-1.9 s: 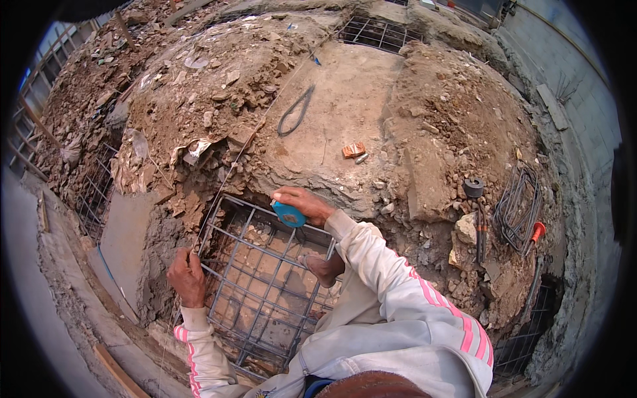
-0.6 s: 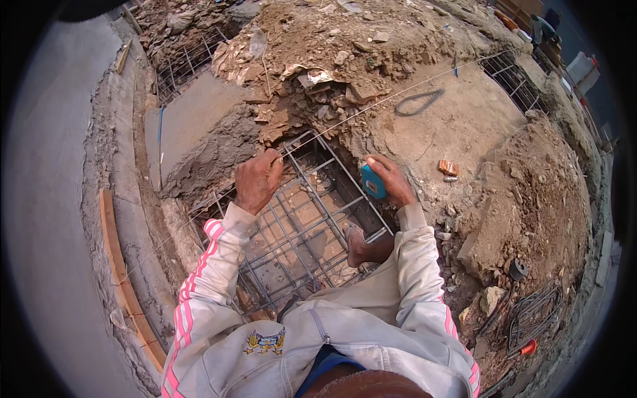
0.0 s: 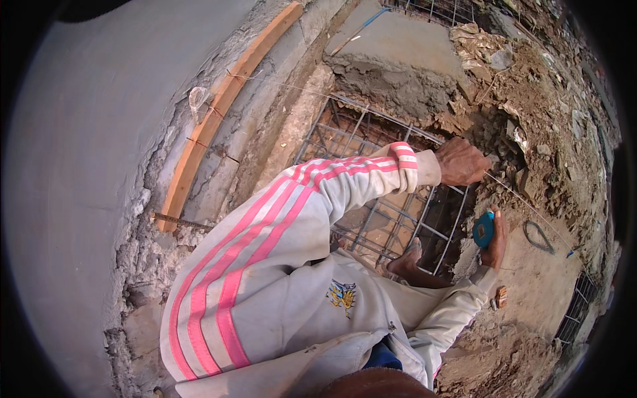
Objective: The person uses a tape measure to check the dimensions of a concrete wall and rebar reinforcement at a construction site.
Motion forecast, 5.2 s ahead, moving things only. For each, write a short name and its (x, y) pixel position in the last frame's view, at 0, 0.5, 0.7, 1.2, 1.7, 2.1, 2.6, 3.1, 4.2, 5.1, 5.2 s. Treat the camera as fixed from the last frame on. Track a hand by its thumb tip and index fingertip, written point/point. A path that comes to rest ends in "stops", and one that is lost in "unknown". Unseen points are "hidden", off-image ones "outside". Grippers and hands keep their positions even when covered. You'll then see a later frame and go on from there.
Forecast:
blue tape measure: (484, 230) (484, 225) (481, 220) (478, 215) (477, 219) (424, 197) (311, 118) (258, 142) (246, 172) (258, 183) (258, 185)
thin white string line: (498, 181) (407, 132) (408, 129) (404, 125) (407, 127) (397, 121) (353, 115) (381, 117) (344, 83) stops
left hand: (479, 174)/(476, 167) (305, 58)/(306, 58) (252, 74)/(255, 77) (248, 74)/(252, 75) (246, 74)/(251, 72) (249, 75)/(253, 75) (292, 110)/(325, 105) (233, 128)/(260, 122) (226, 164)/(243, 158) (240, 173)/(256, 169) (240, 174)/(255, 170)
right hand: (500, 215)/(493, 208) (499, 208)/(492, 201) (496, 202)/(489, 197) (490, 198)/(483, 193) (489, 203)/(484, 197) (413, 200)/(422, 175) (286, 125)/(302, 99) (263, 79)/(268, 73) (246, 64)/(250, 61) (242, 58)/(246, 56) (239, 62)/(243, 59)

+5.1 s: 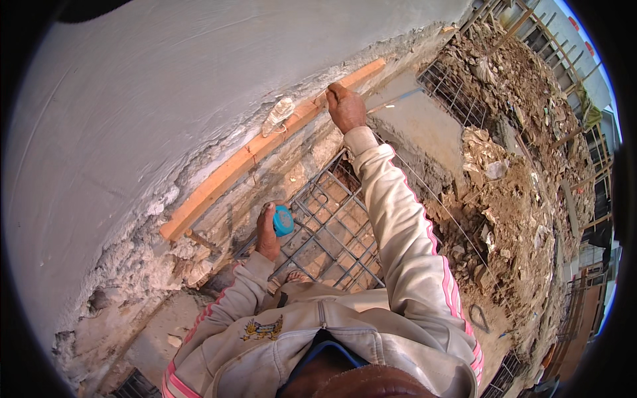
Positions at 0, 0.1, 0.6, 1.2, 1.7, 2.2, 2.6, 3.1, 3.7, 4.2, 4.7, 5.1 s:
blue tape measure: (283, 221) (282, 222) (289, 223) (327, 235) (339, 242) (383, 298) (440, 339) (440, 338) (419, 323) (414, 299) (387, 310) (389, 305)
thin white string line: (413, 173) (412, 172) (444, 185) (499, 290) (462, 333) hidden hidden hidden hidden hidden hidden hidden
left hand: (270, 204)/(282, 204) (269, 205)/(281, 204) (275, 206)/(285, 206) (322, 214)/(327, 219) (336, 222)/(339, 229) (382, 277)/(381, 293) (362, 196)/(365, 204) (322, 160)/(326, 165) (304, 141)/(309, 141) (278, 137)/(283, 132) (292, 133)/(295, 129) (259, 133)/(261, 127)
right hand: (327, 90)/(329, 89) (323, 92)/(325, 90) (375, 109)/(377, 110) (489, 244)/(489, 240) (480, 353)/(483, 352) (363, 303)/(388, 286) (453, 354)/(443, 325) (458, 352)/(450, 328) (435, 326)/(428, 313) (429, 294)/(421, 285) (398, 301)/(389, 299) (364, 311)/(364, 313)

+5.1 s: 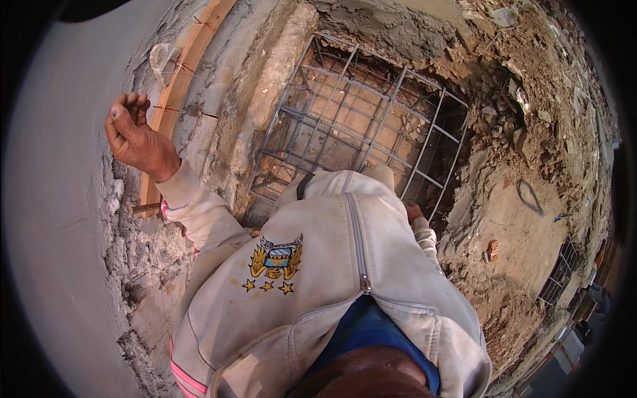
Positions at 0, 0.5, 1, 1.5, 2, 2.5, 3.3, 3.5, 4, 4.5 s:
blue tape measure: (415, 193) (423, 185) (424, 186) (438, 191) (500, 145) (512, 192) (510, 210) stops
left hand: (118, 109)/(127, 98) (188, 52)/(190, 51) (284, 117)/(285, 119) (310, 88)/(309, 88) (341, 86)/(340, 90) (365, 80)/(362, 84) (364, 98)/(361, 100) (360, 109)/(356, 112) (348, 106)/(342, 108) (339, 107)/(331, 106)
right hand: (397, 202)/(399, 203) (411, 174)/(411, 177) (414, 174)/(411, 181) (444, 182)/(435, 182) (500, 148)/(498, 147) (516, 191)/(511, 196) (503, 209)/(505, 211) (483, 192)/(488, 191) (434, 199)/(434, 199) (387, 236)/(383, 237)

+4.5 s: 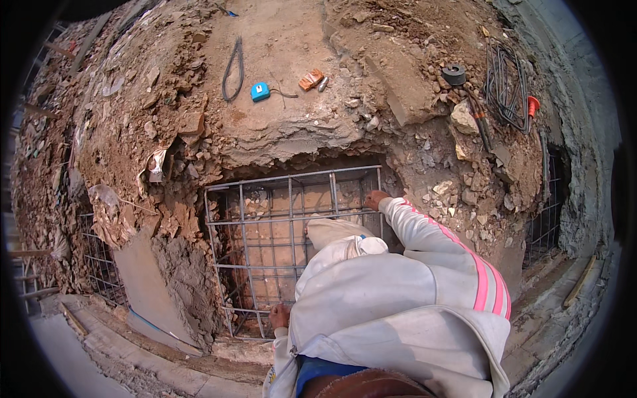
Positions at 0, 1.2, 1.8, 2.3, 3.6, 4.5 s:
left hand: (280, 302)/(282, 308) (274, 300)/(276, 305) (269, 296)/(272, 301) (273, 294)/(273, 300) (290, 293)/(291, 299) (307, 305)/(312, 307)
right hand: (364, 202)/(367, 202) (429, 226)/(429, 227) (461, 198)/(468, 198) (459, 198)/(467, 194) (403, 216)/(405, 220) (312, 192)/(316, 190)

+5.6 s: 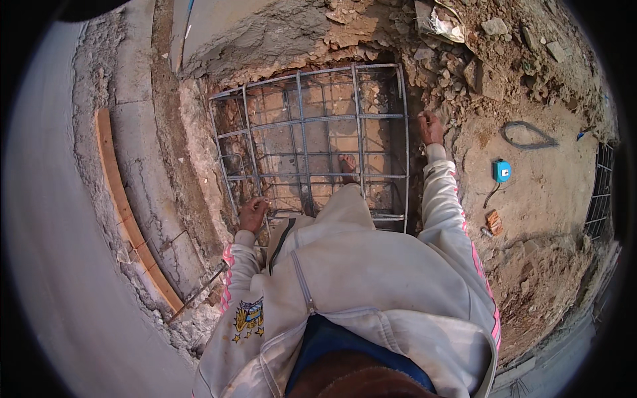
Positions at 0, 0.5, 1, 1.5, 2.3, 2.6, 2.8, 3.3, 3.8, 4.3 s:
left hand: (264, 202)/(265, 201) (245, 243)/(246, 244) (237, 247)/(240, 249) (243, 230)/(246, 230) (260, 259)/(263, 255) (263, 244)/(265, 240) (263, 231)/(268, 228) (256, 212)/(258, 213) (262, 178)/(264, 183) (269, 91)/(269, 92)
right hand: (419, 115)/(420, 114) (369, 143)/(371, 142) (377, 133)/(379, 133) (390, 156)/(391, 154) (388, 157)/(391, 154) (398, 154)/(400, 154) (396, 149)/(397, 151) (401, 156)/(401, 156) (406, 163)/(407, 164) (390, 172)/(392, 176)

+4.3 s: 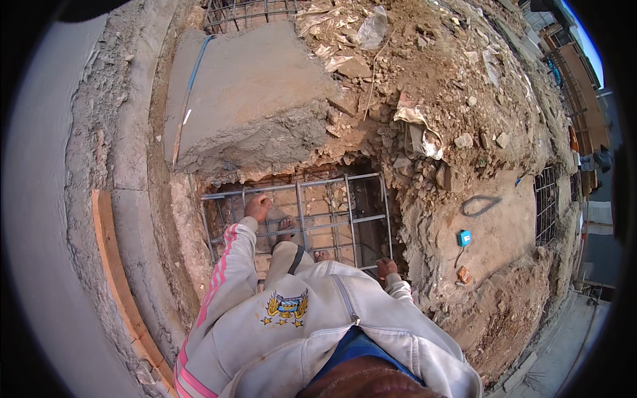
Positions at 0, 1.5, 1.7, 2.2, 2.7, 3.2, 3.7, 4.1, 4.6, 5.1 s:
tan chunk of rubble: (353, 68) (355, 59) (365, 53) (353, 55) (354, 65) stops
left hand: (271, 201)/(268, 201) (296, 97)/(286, 87) (295, 98)/(285, 88) (293, 98)/(283, 87) (292, 97)/(283, 87) (303, 119)/(299, 109) (285, 264)/(287, 263) (274, 256)/(267, 250) (313, 285)/(307, 285) (331, 261)/(326, 254)
right hand: (377, 261)/(378, 264) (350, 62)/(360, 55) (369, 42)/(368, 48) (340, 75)/(350, 61) (342, 240)/(342, 238) (327, 300)/(332, 301) (350, 281)/(349, 283) (370, 292)/(367, 293) (369, 297)/(368, 295) (378, 296)/(375, 297)

